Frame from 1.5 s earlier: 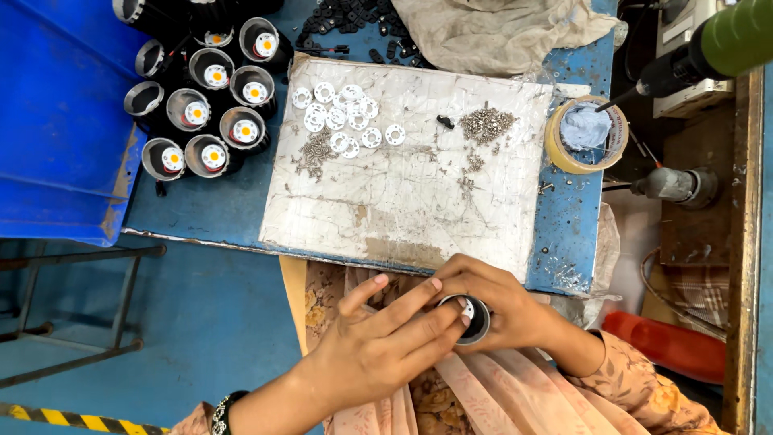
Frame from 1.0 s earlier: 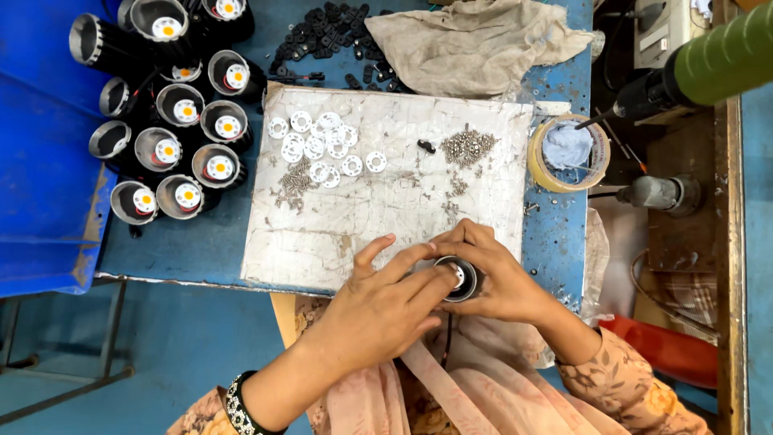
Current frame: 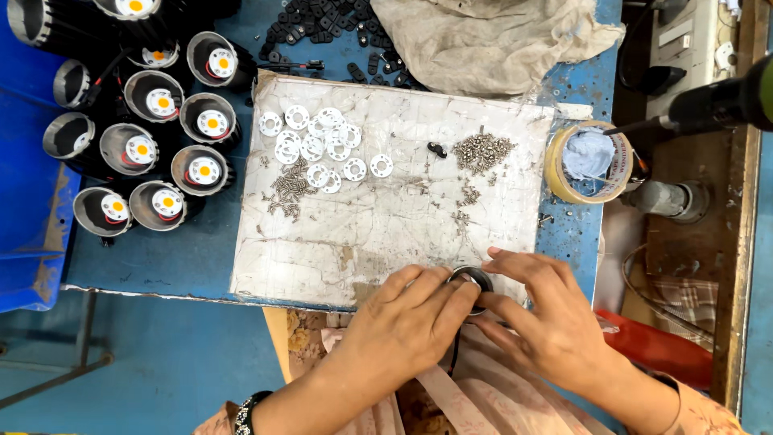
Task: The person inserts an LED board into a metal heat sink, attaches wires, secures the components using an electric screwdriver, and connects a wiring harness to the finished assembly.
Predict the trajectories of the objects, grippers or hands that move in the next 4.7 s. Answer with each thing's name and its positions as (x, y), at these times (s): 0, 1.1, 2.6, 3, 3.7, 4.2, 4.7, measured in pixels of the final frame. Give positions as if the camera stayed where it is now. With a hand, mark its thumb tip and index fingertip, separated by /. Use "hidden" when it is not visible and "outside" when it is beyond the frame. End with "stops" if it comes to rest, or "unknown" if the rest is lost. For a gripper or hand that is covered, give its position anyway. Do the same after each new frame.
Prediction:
left hand: (450, 318)/(467, 281) (450, 319)/(457, 307) (454, 315)/(461, 298) (451, 318)/(460, 298) (454, 319)/(463, 297) (455, 312)/(464, 293) (453, 315)/(464, 300)
right hand: (476, 322)/(480, 293) (474, 323)/(490, 259) (473, 310)/(483, 260) (471, 313)/(479, 260) (478, 202)/(484, 197) (495, 286)/(491, 275) (498, 285)/(489, 276)

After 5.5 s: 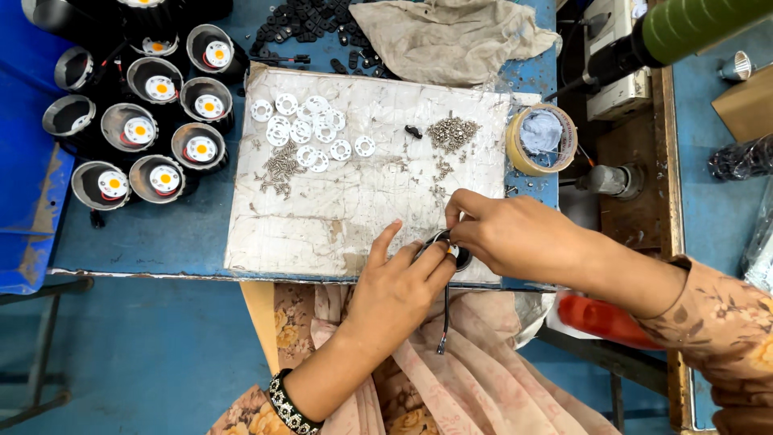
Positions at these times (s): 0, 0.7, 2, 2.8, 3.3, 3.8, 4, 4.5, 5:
green electric screwdriver: (670, 34) (670, 34) (670, 34) (682, 29) (670, 194) (632, 236) (626, 235) (626, 239) (638, 245)
right hand: (465, 246)/(466, 244) (464, 255)/(459, 245) (465, 252)/(461, 240) (714, 52)/(722, 30) outside/(763, 147) outside/(702, 185) outside/(689, 188) outside/(696, 193) outside/(720, 196)

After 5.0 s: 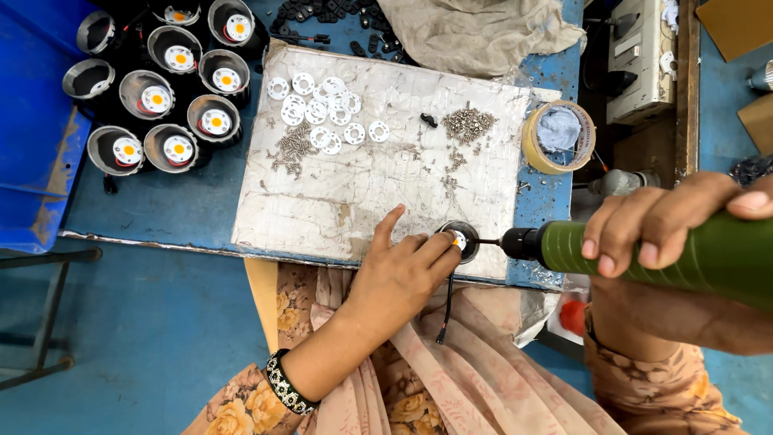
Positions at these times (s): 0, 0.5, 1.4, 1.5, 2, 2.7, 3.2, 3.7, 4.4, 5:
green electric screwdriver: (650, 250) (649, 249) (655, 247) (657, 248) (658, 245) (655, 243) (651, 187) (629, 186) (626, 175) (664, 188)
right hand: outside/(739, 204) outside/(707, 207) outside/(704, 205) outside/(703, 206) outside/(688, 203) outside/(678, 201) outside/(612, 162) outside/(596, 163) outside/(578, 153) outside/(709, 171)

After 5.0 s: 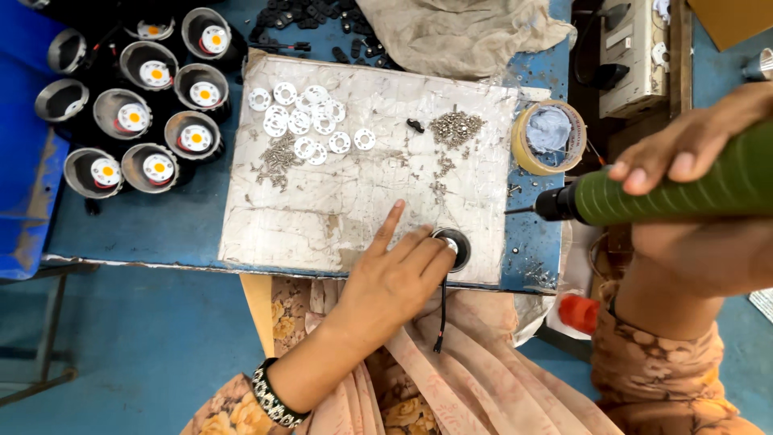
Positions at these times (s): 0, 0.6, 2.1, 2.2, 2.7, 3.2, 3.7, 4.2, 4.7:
black cylindrical heat sink with LED board: (449, 250) (446, 251) (442, 258) (442, 258) (440, 258) (440, 259) (441, 259) (439, 264) (438, 267)
green electric screwdriver: (658, 191) (626, 60) stops
left hand: (434, 271)/(445, 253) (441, 282)/(450, 239) (436, 279)/(440, 234) (437, 279)/(439, 235) (433, 275)/(438, 235) (434, 277)/(438, 241) (432, 298)/(406, 239) (417, 277)/(446, 241) (424, 292)/(428, 256)
right hand: outside/(706, 171) (512, 292)/(579, 240) (443, 287)/(445, 257) (446, 289)/(445, 260) (446, 288)/(443, 265) (447, 284)/(444, 266) (435, 284)/(442, 266) (430, 291)/(437, 265) (430, 294)/(439, 269)

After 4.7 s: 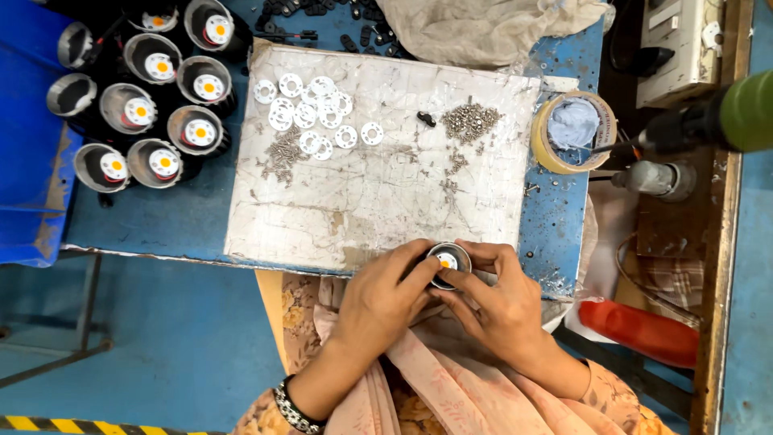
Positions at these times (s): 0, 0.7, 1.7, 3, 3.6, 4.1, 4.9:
left hand: (432, 291)/(436, 256) (428, 280)/(429, 268) (422, 280)/(429, 268) (421, 211)/(419, 193) (446, 178)/(438, 175) (438, 260)/(440, 256) (431, 313)/(451, 277)
right hand: (439, 292)/(448, 268) (450, 294)/(454, 253) (455, 296)/(450, 254) (447, 297)/(443, 253) (447, 293)/(447, 252) (452, 295)/(456, 253) (454, 294)/(456, 252)

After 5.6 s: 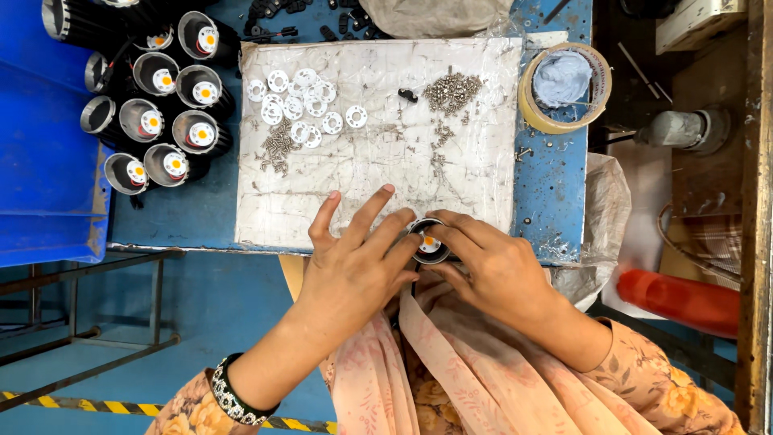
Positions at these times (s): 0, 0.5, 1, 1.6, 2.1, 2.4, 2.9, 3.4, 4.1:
black cylindrical heat sink with LED board: (429, 242) (431, 239) (440, 243) (407, 236) (415, 240) (418, 242) (421, 241) (424, 239) (425, 226)
green electric screwdriver: (563, 6) (563, 6) (563, 6) (563, 6) (563, 6) (563, 6) (563, 6) (563, 6) (550, 234)
left hand: (411, 278)/(416, 240) (401, 253)/(413, 240) (402, 263)/(417, 253) (395, 230)/(404, 209) (407, 251)/(412, 213) (414, 237)/(413, 219) (416, 233)/(405, 220) (417, 232)/(405, 221) (405, 222)/(408, 214)
right hand: (436, 270)/(435, 227) (436, 268)/(432, 226) (442, 273)/(441, 226) (438, 276)/(446, 248) (431, 275)/(432, 250) (426, 274)/(426, 246) (424, 269)/(431, 244) (582, 206)/(637, 156) outside/(734, 214)

